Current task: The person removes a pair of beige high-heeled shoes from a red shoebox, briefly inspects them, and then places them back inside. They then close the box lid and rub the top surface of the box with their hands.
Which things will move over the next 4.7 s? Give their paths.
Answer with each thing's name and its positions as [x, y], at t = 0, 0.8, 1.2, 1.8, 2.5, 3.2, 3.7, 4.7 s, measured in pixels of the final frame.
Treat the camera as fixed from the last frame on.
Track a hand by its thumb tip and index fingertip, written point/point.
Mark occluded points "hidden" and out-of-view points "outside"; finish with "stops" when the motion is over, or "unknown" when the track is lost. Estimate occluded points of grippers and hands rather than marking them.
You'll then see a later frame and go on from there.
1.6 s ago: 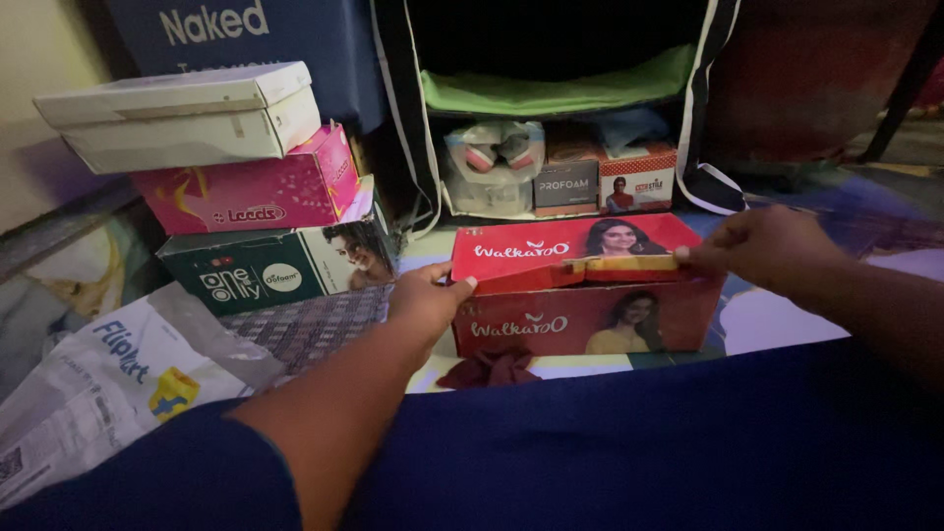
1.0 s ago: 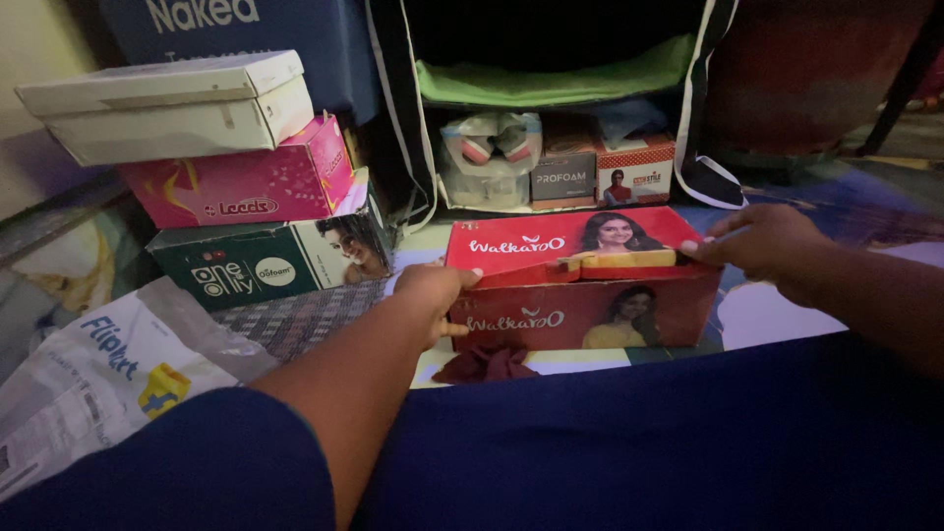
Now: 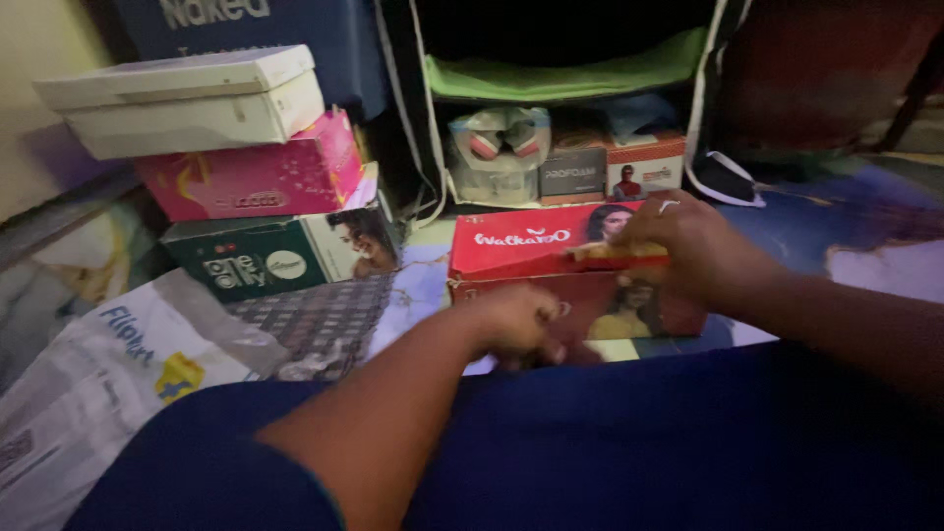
red Walkaroo shoebox: [575, 274] [572, 278] [576, 275] [580, 247] [737, 188] [613, 285] [590, 288] [590, 292]
maroon cloth: [549, 354] [467, 208] [467, 208] [467, 208] [545, 84] [623, 277] [577, 281] [596, 242]
left hand: [553, 359]/[547, 340] [496, 285]/[484, 265] [493, 282]/[480, 261] [521, 277]/[481, 220] [600, 172]/[527, 128] [528, 299]/[455, 251] [535, 346]/[441, 267] [551, 339]/[435, 258]
right hand: [626, 281]/[610, 247] [630, 282]/[617, 270] [688, 268]/[687, 255] [706, 245]/[722, 238] [557, 66]/[562, 83] [663, 210]/[657, 230] [559, 277]/[542, 234] [601, 233]/[588, 215]

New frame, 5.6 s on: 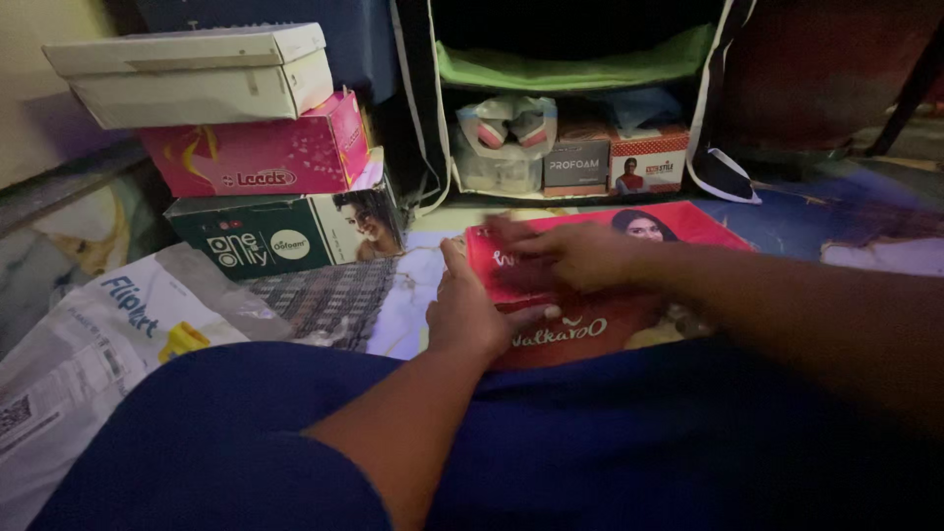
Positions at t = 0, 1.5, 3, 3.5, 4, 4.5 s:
maroon cloth: [524, 258] [693, 260] [638, 235] [634, 228] [597, 227] [582, 233]
left hand: [553, 320]/[436, 239] [527, 274]/[499, 244] [565, 289]/[495, 244] stops
right hand: [556, 276]/[516, 249] [644, 231]/[629, 203] [618, 196]/[631, 185] [624, 251]/[590, 207] [630, 233]/[567, 223] [588, 239]/[551, 223]

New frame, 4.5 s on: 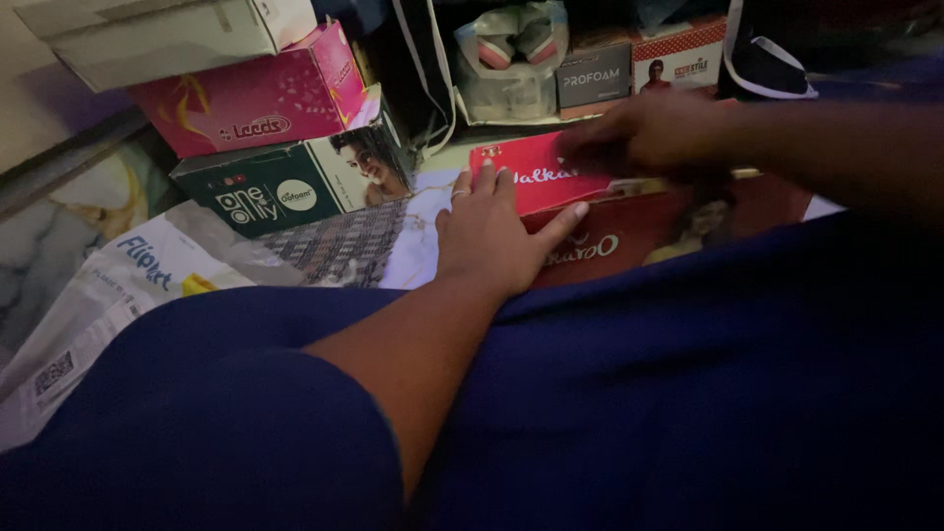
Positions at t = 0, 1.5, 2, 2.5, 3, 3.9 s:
maroon cloth: [597, 150] [531, 181] [576, 147] [623, 134] [644, 118] [577, 169]
left hand: [584, 213]/[502, 169] [579, 212]/[494, 176] [581, 209]/[503, 174] [579, 207]/[500, 168] [577, 207]/[483, 132] [559, 190]/[482, 118]
right hand: [608, 159]/[566, 146] [576, 198]/[511, 165] [594, 174]/[577, 127] [642, 150]/[586, 121] [662, 145]/[594, 132] [618, 170]/[586, 172]

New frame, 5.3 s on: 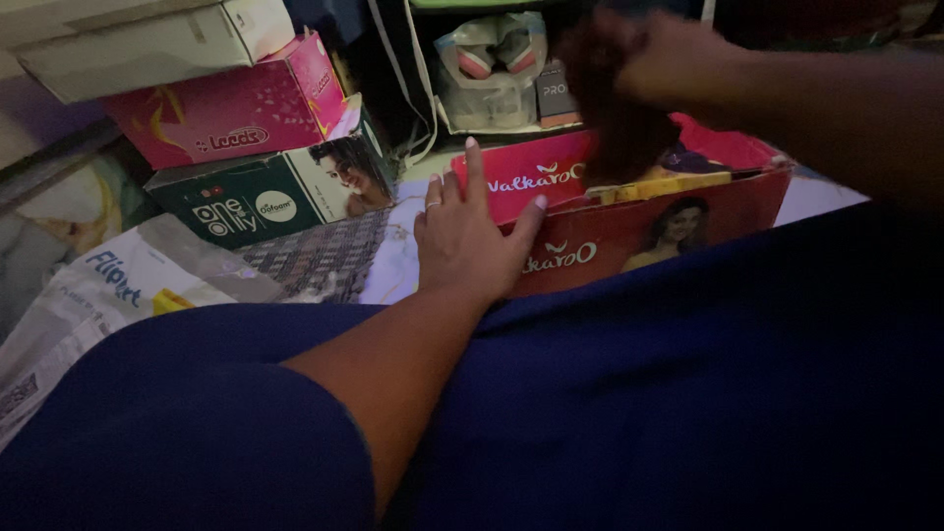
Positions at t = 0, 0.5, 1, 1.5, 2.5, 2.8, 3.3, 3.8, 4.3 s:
maroon cloth: [612, 96] [583, 161] [526, 175] [523, 178] [570, 148] [568, 149] [516, 172] [514, 169] [580, 133]
left hand: [542, 203]/[464, 138] [542, 201]/[468, 148] [541, 202]/[469, 150] [542, 200]/[470, 151] [530, 173]/[461, 133] [529, 172]/[463, 132] [530, 175]/[461, 139] [530, 173]/[447, 130] [536, 172]/[457, 134]
right hand: [617, 85]/[613, 63] [594, 158]/[568, 136] [559, 200]/[495, 177] [550, 195]/[509, 170] [586, 167]/[572, 141] [580, 171]/[546, 142] [548, 193]/[514, 162] [543, 190]/[523, 165] [569, 161]/[537, 145]

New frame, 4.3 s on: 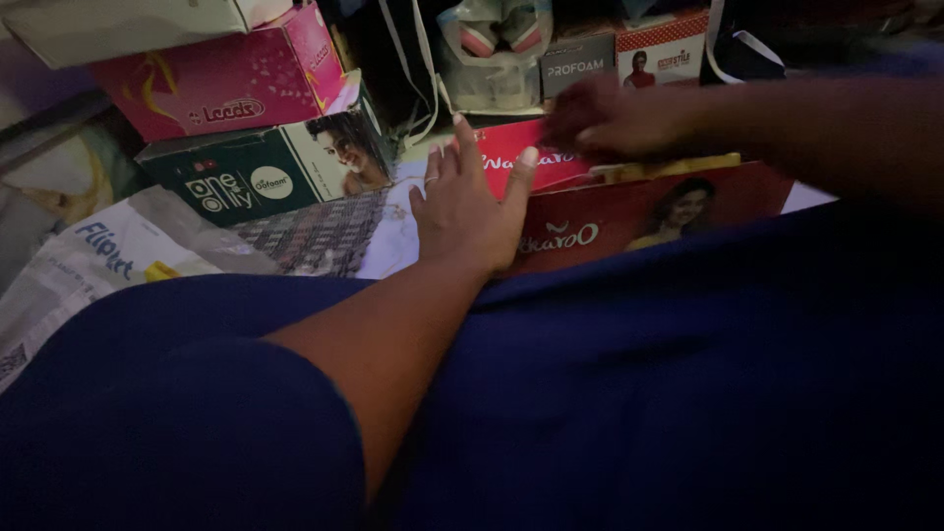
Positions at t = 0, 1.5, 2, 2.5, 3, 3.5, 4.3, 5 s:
red Walkaroo shoebox: [618, 181] [618, 180] [604, 173] [594, 171] [586, 170] stops
maroon cloth: [578, 118] [628, 100] [590, 127] [591, 136] [638, 151] [587, 144] [635, 111] [555, 143]
left hand: [533, 156]/[453, 117] [561, 208]/[478, 156] [571, 154]/[517, 117] [552, 157]/[500, 133] [538, 149]/[498, 133] stops
right hand: [566, 146]/[534, 129] [627, 131]/[605, 106] [581, 151]/[565, 118] [600, 163]/[557, 142] [658, 143]/[625, 130] [607, 155]/[578, 129] [643, 137]/[618, 103] [563, 160]/[534, 131]

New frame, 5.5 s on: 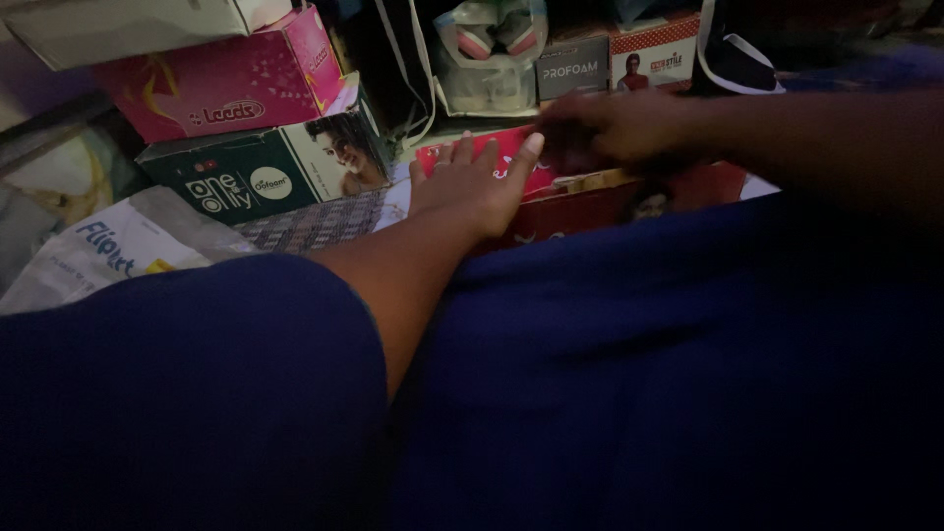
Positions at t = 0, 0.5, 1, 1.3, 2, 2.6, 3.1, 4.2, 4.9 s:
maroon cloth: [568, 140] [590, 124] [611, 111] [518, 151] [580, 127] [595, 62] [585, 112] [593, 144] [541, 154]
right hand: [586, 151]/[544, 128] [592, 151]/[562, 111] [586, 143]/[570, 109] [555, 169]/[515, 132] [571, 155]/[546, 116] [593, 55]/[593, 30] [571, 81]/[589, 66] [577, 137]/[561, 115] [527, 169]/[504, 129]

